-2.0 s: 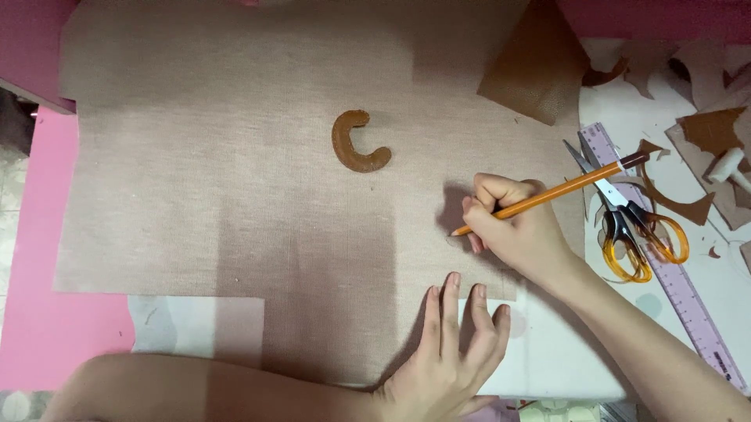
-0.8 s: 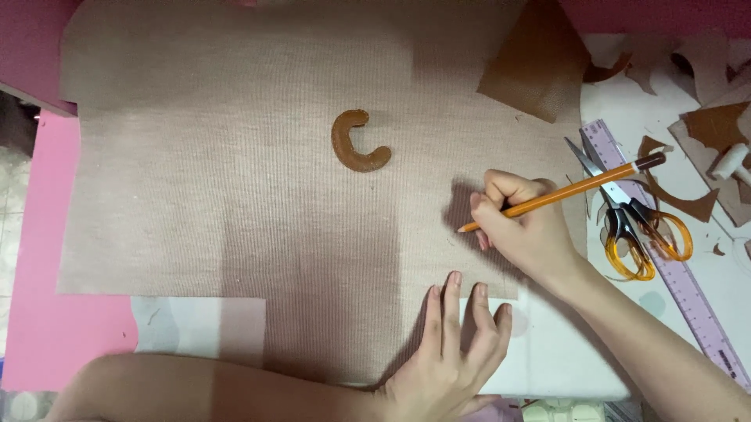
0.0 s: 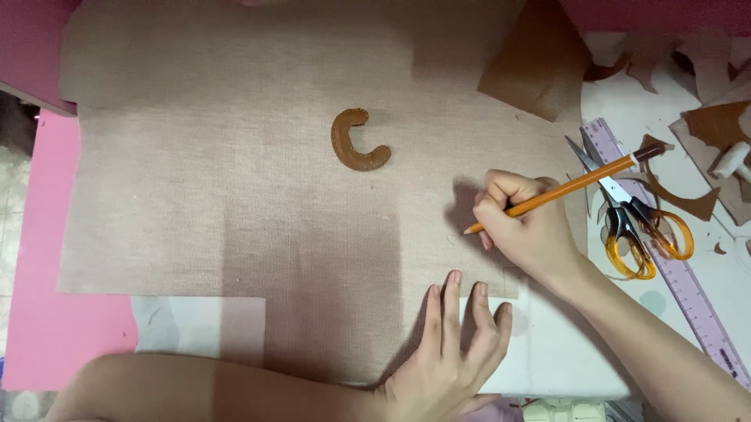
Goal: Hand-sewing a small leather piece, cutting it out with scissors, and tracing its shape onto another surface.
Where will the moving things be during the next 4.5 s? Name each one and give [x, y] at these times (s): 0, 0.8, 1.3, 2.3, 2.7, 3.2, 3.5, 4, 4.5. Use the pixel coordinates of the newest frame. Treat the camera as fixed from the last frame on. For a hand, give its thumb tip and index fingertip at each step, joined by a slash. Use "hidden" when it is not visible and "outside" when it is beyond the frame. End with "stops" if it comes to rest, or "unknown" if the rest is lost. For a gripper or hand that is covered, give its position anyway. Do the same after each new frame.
orange pencil: [564, 190] [570, 196] [571, 215] [573, 193] [575, 191] [581, 194] [588, 262] [575, 259] [582, 258]
left hand: [521, 389]/[508, 306] [519, 382]/[509, 305] [519, 387]/[509, 306] [525, 387]/[509, 304] [513, 363]/[509, 303] [495, 342]/[510, 304] [480, 326]/[508, 308] [489, 338]/[514, 307] [486, 333]/[515, 308]
right hand: [478, 201]/[511, 224] [480, 198]/[510, 224] [470, 188]/[489, 198] [481, 201]/[521, 220] [483, 202]/[524, 221] [487, 184]/[518, 212] [479, 237]/[507, 252] [480, 229]/[514, 258] [492, 240]/[528, 261]

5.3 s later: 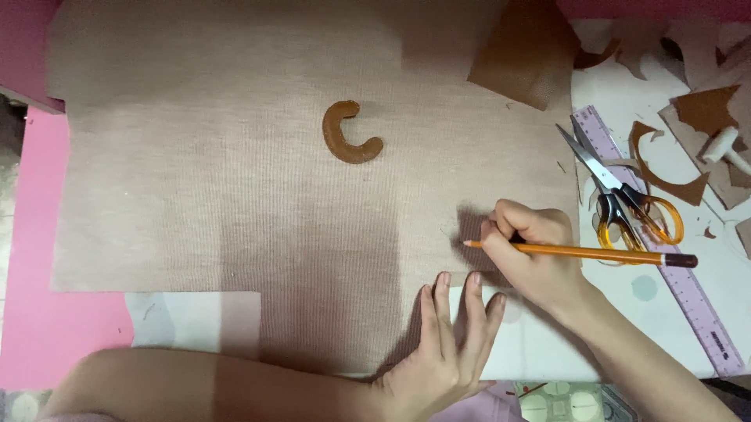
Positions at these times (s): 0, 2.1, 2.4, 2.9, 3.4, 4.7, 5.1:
orange pencil: [580, 252] [565, 315] [550, 296] [579, 273] [482, 369] [553, 334] [553, 329]
large beige-backed leather sheet: [315, 155] [317, 150] [323, 157] [322, 131] stops
right hand: [487, 226]/[523, 248] [508, 289]/[525, 273] [507, 275]/[525, 259] [543, 248]/[542, 208] [437, 325]/[459, 335] [463, 287]/[498, 325] [463, 285]/[498, 321]

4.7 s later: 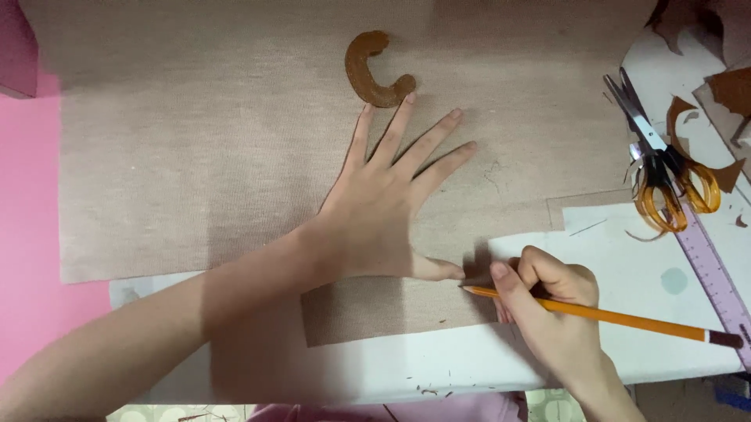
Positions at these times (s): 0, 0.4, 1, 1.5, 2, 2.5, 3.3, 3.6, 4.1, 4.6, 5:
left hand: [464, 280]/[475, 144] [463, 280]/[477, 142] [465, 260]/[478, 142] stops

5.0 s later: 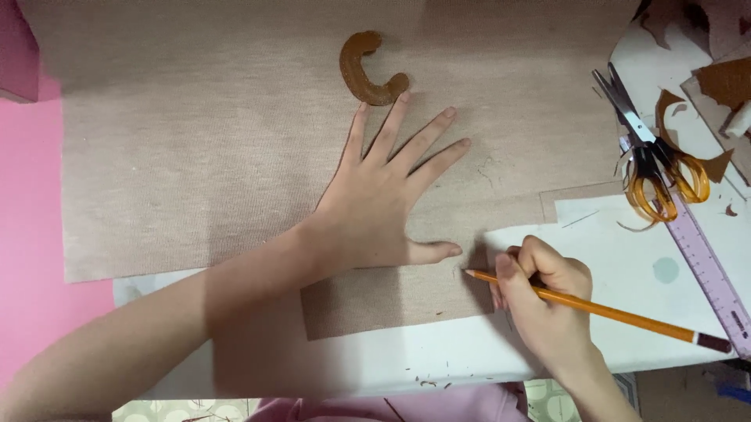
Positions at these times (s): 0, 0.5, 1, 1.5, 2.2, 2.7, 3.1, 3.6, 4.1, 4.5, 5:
orange pencil: [597, 309] [553, 361] [586, 339] [589, 350] [599, 266] [545, 225] [538, 229] [555, 230] [583, 211] [590, 273] [592, 277]
left hand: [458, 256]/[468, 140] [457, 257]/[467, 141] [457, 257]/[467, 141] [456, 258]/[468, 140] [456, 252]/[468, 141] [444, 246]/[467, 143] [444, 247]/[468, 143] [449, 246]/[470, 144] [457, 249]/[467, 143] stops
right hand: [502, 255]/[535, 294] [487, 296]/[510, 328] [503, 278]/[534, 312] [509, 284]/[539, 319] [485, 268]/[510, 273] [455, 243]/[505, 252] [452, 246]/[501, 254] [470, 244]/[512, 249] [486, 219]/[532, 244] [489, 246]/[522, 286] [495, 241]/[529, 281]

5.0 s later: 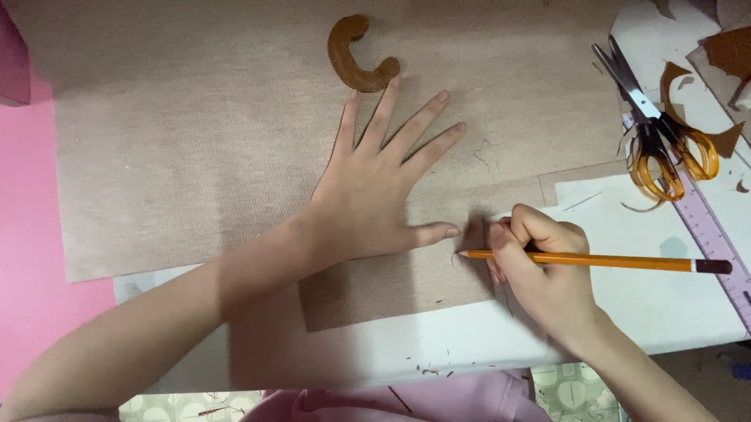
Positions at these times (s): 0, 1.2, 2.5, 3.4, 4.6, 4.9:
orange pencil: [594, 260] [613, 283] [599, 295] [603, 311] [598, 303] [600, 268]
left hand: [456, 237]/[463, 126] [457, 239]/[464, 128] [458, 237]/[462, 126] [457, 238]/[463, 125] [458, 239]/[465, 126] [455, 202]/[463, 125]
right hand: [493, 227]/[529, 266] [512, 242]/[548, 279] [495, 260]/[528, 298] [493, 277]/[533, 312] [502, 284]/[535, 315] [562, 217]/[567, 208]

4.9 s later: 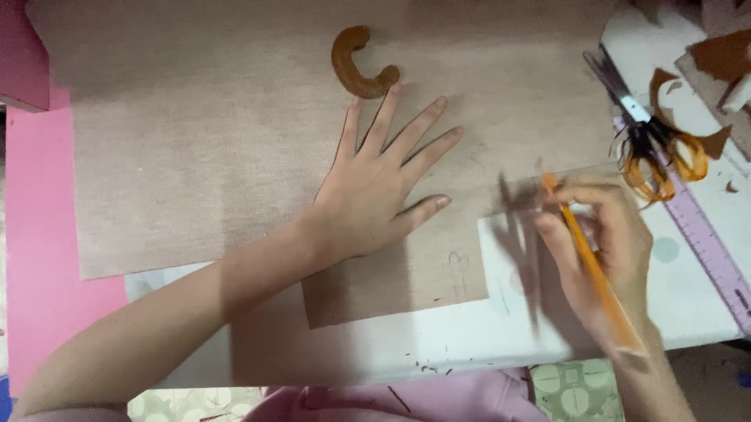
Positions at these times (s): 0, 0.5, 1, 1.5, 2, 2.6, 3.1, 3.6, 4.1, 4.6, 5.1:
orange pencil: [593, 265] [571, 212] stops
orange-handled scissors: [643, 124] [643, 124] [656, 134] [652, 138] [694, 274] [455, 355] [452, 356] [450, 342] [452, 334] stops
large beige-backed leather sheet: [334, 97] [334, 97] [334, 97] [334, 97] [322, 104] [315, 101] [318, 104] [321, 110] [324, 115] [315, 119] [306, 126]
left hand: [452, 202]/[460, 128] [419, 186]/[438, 150] [452, 419]/[470, 403] [400, 306]/[410, 309] [405, 294]/[402, 307] [419, 303]/[408, 307] [421, 308]/[411, 310] [424, 310]/[410, 314] [422, 320]/[416, 316] [422, 317]/[408, 323] [417, 326]/[409, 323]
right hand: [555, 216]/[559, 207] [661, 181]/[626, 157] [687, 181]/[677, 154] [663, 172]/[687, 142] [698, 270]/[671, 295] [461, 373]/[444, 398] [449, 383]/[442, 407] [452, 372]/[435, 402] [437, 355]/[444, 388] [436, 356]/[437, 386] [426, 357]/[423, 379]

